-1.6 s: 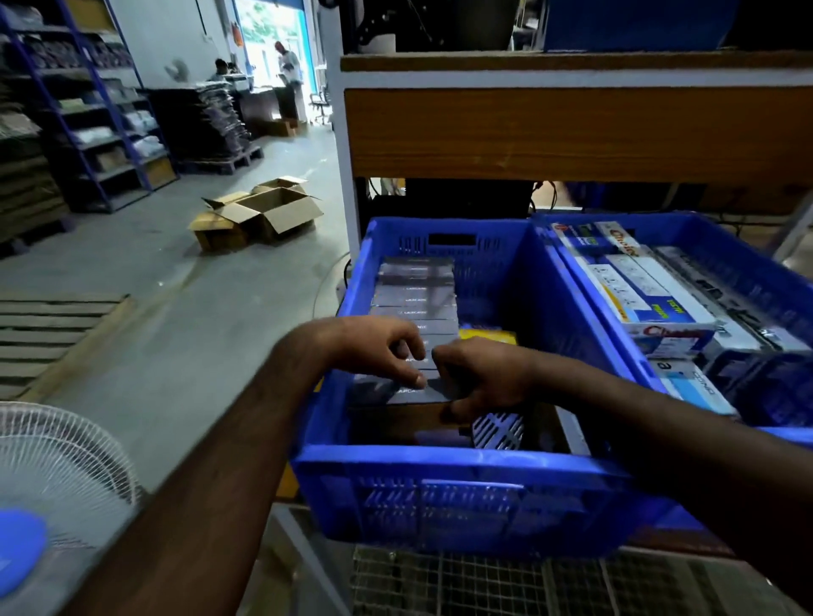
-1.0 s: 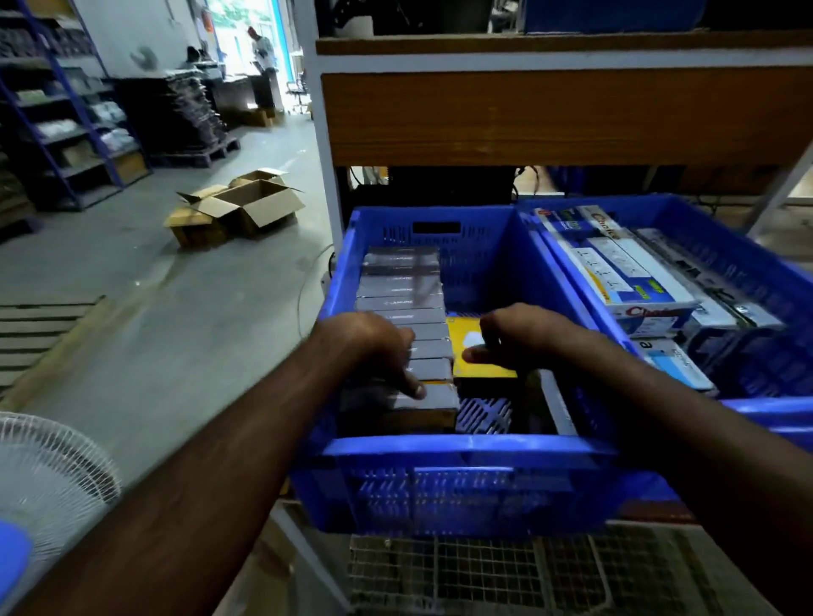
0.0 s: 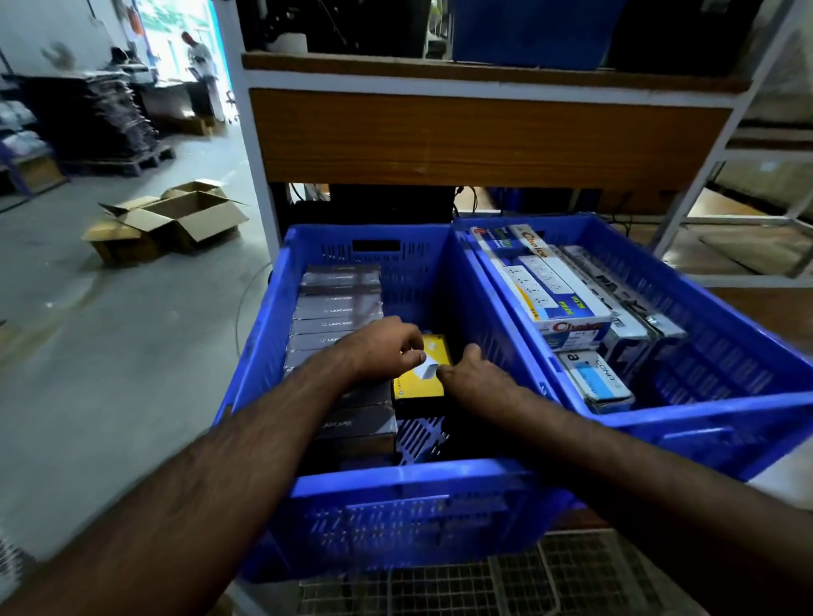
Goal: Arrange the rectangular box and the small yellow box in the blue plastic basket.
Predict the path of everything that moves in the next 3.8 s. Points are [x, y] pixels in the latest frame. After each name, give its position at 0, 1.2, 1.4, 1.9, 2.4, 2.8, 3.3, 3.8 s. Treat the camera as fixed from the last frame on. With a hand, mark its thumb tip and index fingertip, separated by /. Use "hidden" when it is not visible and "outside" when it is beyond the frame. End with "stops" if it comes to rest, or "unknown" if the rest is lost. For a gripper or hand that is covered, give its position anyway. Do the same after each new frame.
yellow charger box with gray sides: hidden [397, 273] [402, 267] [385, 254] [417, 225] [400, 242] [399, 271] [377, 372]
left hand: [425, 354]/[420, 349] [357, 252]/[361, 256] [357, 246]/[361, 246] [364, 242]/[377, 252] [399, 263]/[406, 264] [376, 257]/[376, 250] [365, 265]/[364, 265] [339, 259]/[346, 284]
right hand: [453, 385]/[452, 372] [432, 270]/[442, 251] [421, 277]/[418, 281] [409, 300]/[401, 278] [417, 265]/[422, 253] [457, 239]/[463, 234] [441, 256]/[442, 242] [417, 350]/[416, 333]

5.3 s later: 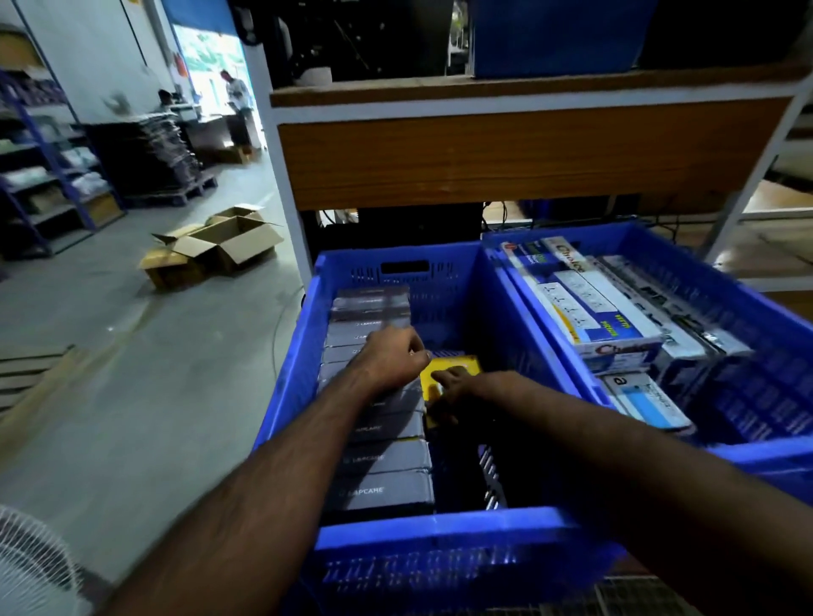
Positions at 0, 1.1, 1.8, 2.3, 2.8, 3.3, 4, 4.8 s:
yellow charger box with gray sides: [451, 381] [453, 336] [419, 278] [417, 282] [432, 271] [418, 309] [410, 371] [345, 513]
left hand: [428, 351]/[423, 356] [426, 361]/[419, 363] [368, 240]/[394, 269] [372, 250]/[388, 266] [382, 275]/[377, 266] [365, 272]/[377, 263] [367, 283]/[388, 315] [377, 310]/[385, 327]
right hand: [445, 412]/[436, 383] [448, 357]/[440, 348] [470, 276]/[459, 263] [470, 281]/[460, 269] [435, 316]/[442, 317] [457, 301]/[461, 280] [455, 356]/[462, 358] [375, 496]/[393, 487]

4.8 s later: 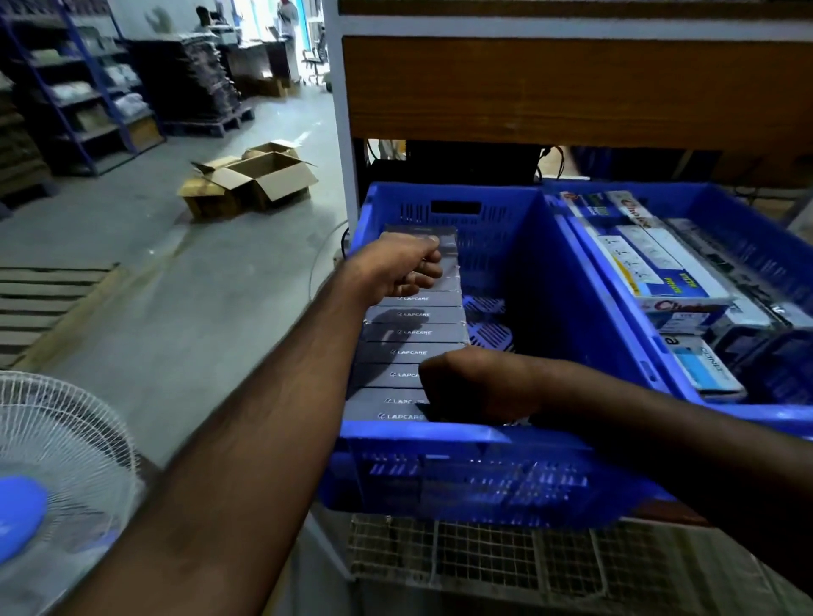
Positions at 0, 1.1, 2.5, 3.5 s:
yellow charger box with gray sides: [396, 417] [417, 408] stops
left hand: [435, 239]/[440, 258] [405, 291]/[401, 292] [435, 279]/[431, 265] [428, 274]/[427, 260]
right hand: [421, 409]/[441, 402] [489, 302]/[448, 347] [491, 226]/[456, 266] [453, 209]/[424, 231]

